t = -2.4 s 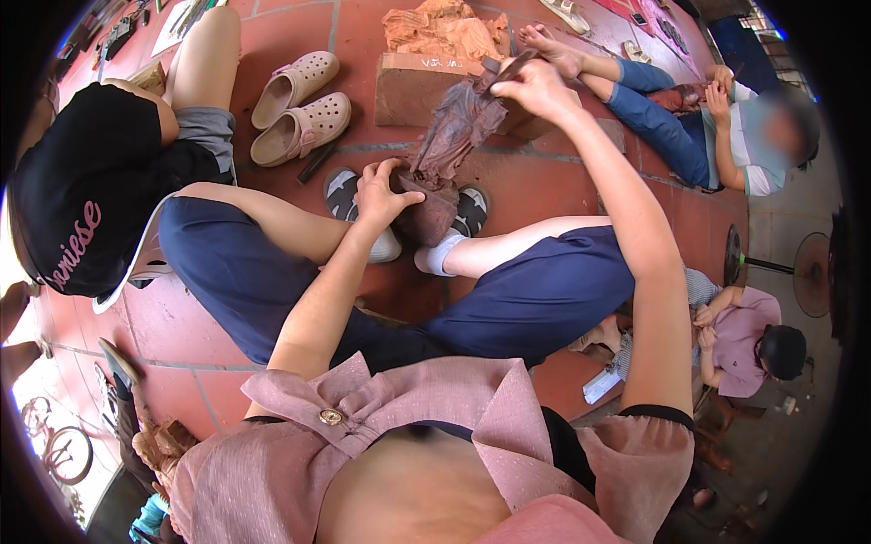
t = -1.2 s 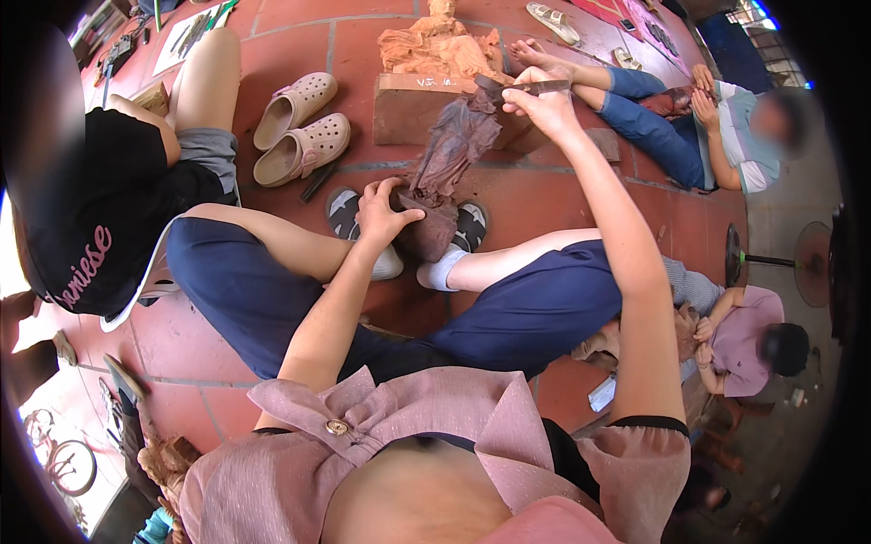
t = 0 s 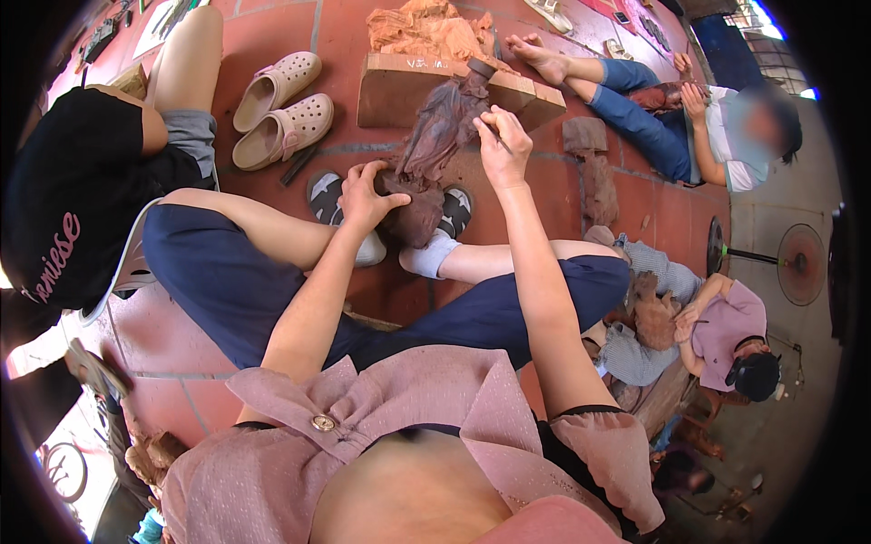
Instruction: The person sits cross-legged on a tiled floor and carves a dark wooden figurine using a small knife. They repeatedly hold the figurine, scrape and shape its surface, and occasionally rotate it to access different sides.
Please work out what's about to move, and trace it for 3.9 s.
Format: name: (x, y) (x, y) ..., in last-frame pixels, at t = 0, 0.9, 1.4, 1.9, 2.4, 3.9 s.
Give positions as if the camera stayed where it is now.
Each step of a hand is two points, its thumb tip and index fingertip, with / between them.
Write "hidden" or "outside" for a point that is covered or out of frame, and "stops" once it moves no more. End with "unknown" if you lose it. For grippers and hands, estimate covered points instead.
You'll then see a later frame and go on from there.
small flat metal carving knife: (495, 133) (487, 147) (496, 136) (486, 139) (454, 190) (429, 146)
left hand: (405, 201)/(384, 166) (405, 200)/(385, 167) (405, 200)/(384, 165) (404, 200)/(386, 165) (457, 187)/(443, 200) (427, 156)/(423, 138)
right hand: (480, 120)/(490, 118) (476, 125)/(485, 125) (483, 118)/(492, 118) (470, 134)/(480, 132) (446, 175)/(449, 166) (435, 156)/(438, 137)

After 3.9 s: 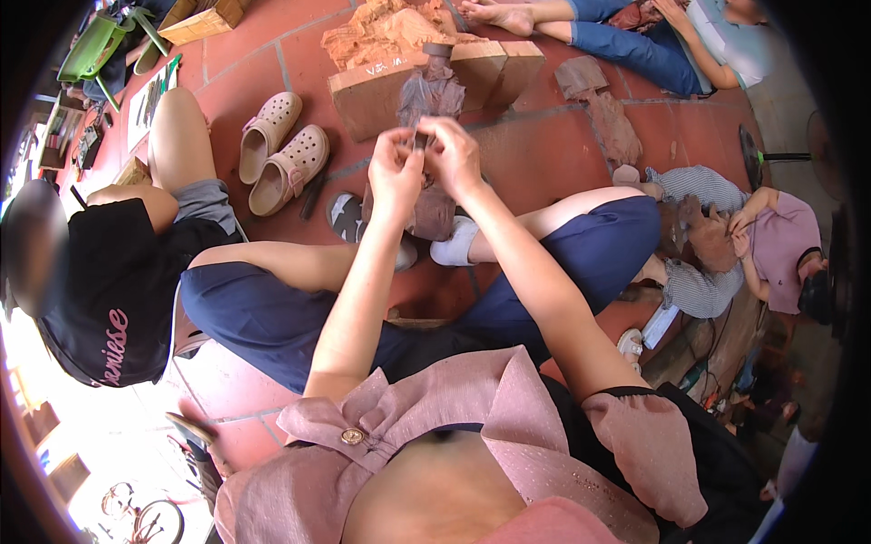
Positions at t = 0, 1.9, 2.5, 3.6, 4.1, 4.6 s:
small flat metal carving knife: (419, 143) (513, 202) (459, 210) (432, 125) (434, 119) (428, 135)
left hand: (419, 153)/(410, 138) (467, 193)/(470, 190) (469, 209)/(476, 211) (430, 141)/(436, 152) (433, 138)/(440, 156) (430, 147)/(440, 166)
right hand: (428, 150)/(424, 131) (499, 200)/(493, 194) (511, 173)/(493, 173) (436, 128)/(434, 144) (434, 126)/(432, 144) (431, 135)/(431, 153)

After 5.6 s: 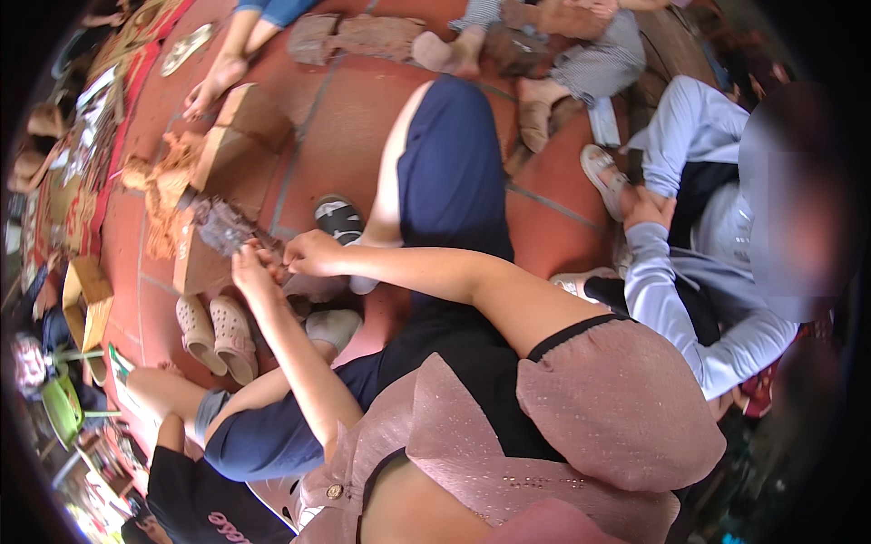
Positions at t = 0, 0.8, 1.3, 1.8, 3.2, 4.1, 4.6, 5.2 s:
small flat metal carving knife: (259, 250) (249, 252) (241, 238) (234, 223) (235, 230) (282, 268) (566, 136) (252, 49)
left hand: (249, 242)/(259, 239) (236, 238)/(247, 237) (257, 241)/(264, 237) (242, 239)/(242, 232) (248, 242)/(251, 234) (207, 283)/(210, 264) (64, 370)/(62, 345) (137, 291)/(135, 278)
right hand: (295, 267)/(292, 260) (321, 285)/(291, 259) (326, 280)/(298, 255) (330, 277)/(301, 252) (328, 277)/(300, 251) (332, 265)/(331, 269) (564, 135)/(557, 126) (287, 82)/(271, 77)

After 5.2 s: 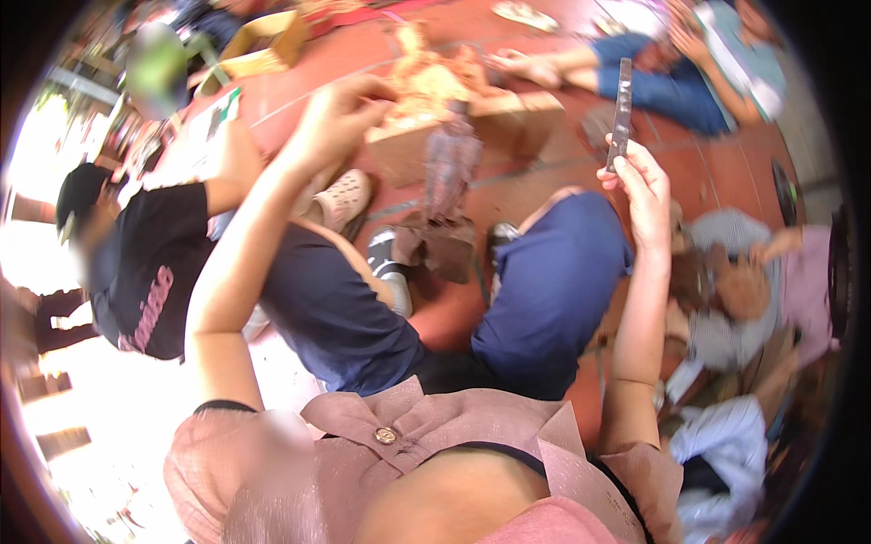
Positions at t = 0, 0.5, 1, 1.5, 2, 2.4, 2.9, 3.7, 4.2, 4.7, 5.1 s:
small flat metal carving knife: (622, 116) (437, 71) hidden hidden hidden hidden hidden hidden hidden hidden hidden
left hand: (390, 105)/(395, 97) (436, 123)/(437, 108) (429, 116)/(433, 104) (446, 83)/(447, 69) (470, 109)/(474, 100) (482, 103)/(501, 94) (496, 115)/(524, 109) (523, 107)/(564, 100) (518, 120)/(557, 105) (518, 124)/(551, 107) (508, 137)/(544, 123)
right hand: (616, 159)/(608, 140) (462, 97)/(456, 97) (475, 103)/(471, 101) (451, 103)/(443, 97) (482, 163)/(473, 151) (589, 138)/(588, 122) (642, 226)/(637, 224) unknown

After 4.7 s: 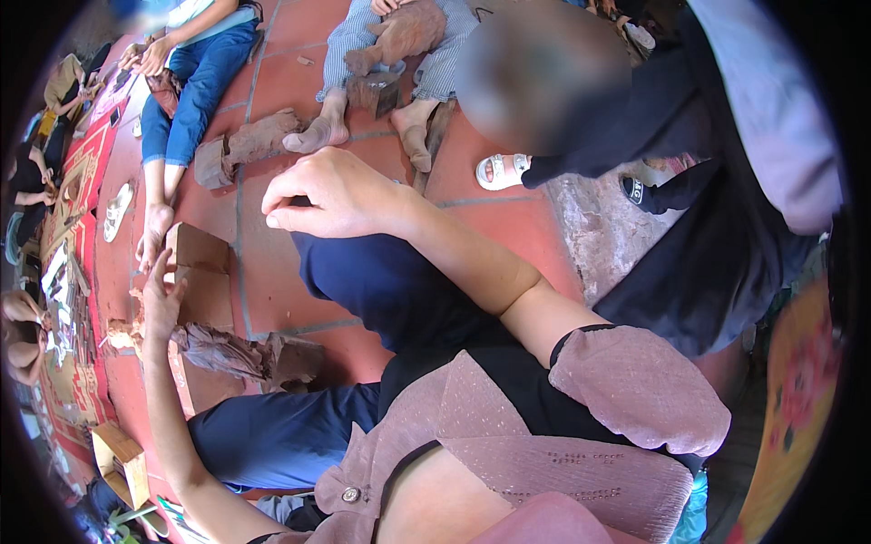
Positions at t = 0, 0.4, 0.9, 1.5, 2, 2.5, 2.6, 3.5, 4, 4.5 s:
dark rectangular sharpening stone: hidden hidden hidden (335, 215) (350, 220) hidden hidden hidden (392, 253) (368, 250)
left hand: (181, 285)/(168, 249) (195, 292)/(185, 255) (196, 285)/(190, 247) (215, 365)/(204, 340) (173, 395)/(163, 379) (177, 377)/(167, 355) (177, 386)/(167, 365) (164, 362)/(156, 341) (179, 351)/(174, 331) (175, 342)/(175, 341)
right hand: (279, 219)/(277, 212) (323, 154)/(320, 150) (331, 144)/(327, 138) (369, 238)/(366, 242) (385, 246)/(385, 224) (396, 246)/(394, 230) (397, 253)/(394, 233) (370, 270)/(370, 252) (405, 255)/(393, 240) (538, 118)/(541, 118)

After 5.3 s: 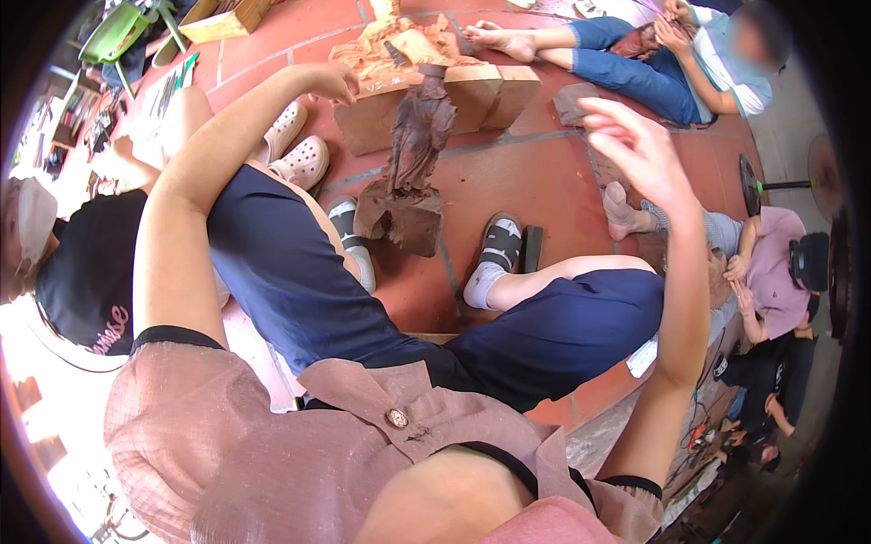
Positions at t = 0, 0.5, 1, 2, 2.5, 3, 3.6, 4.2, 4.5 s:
small flat metal carving knife: hidden hidden hidden (516, 115) (490, 84) (476, 69) (489, 75) (497, 76) (518, 68)
left hand: (349, 104)/(351, 97) (337, 108)/(344, 97) (401, 57)/(392, 58) (511, 143)/(518, 146) (431, 174)/(392, 148) stops
right hand: (599, 145)/(587, 111) (539, 131)/(528, 110) (534, 143)/(519, 117) (498, 116)/(491, 127) (464, 91)/(461, 87) (461, 86)/(458, 83) (464, 92)/(461, 89) (470, 88)/(470, 84) (488, 77)/(489, 72)

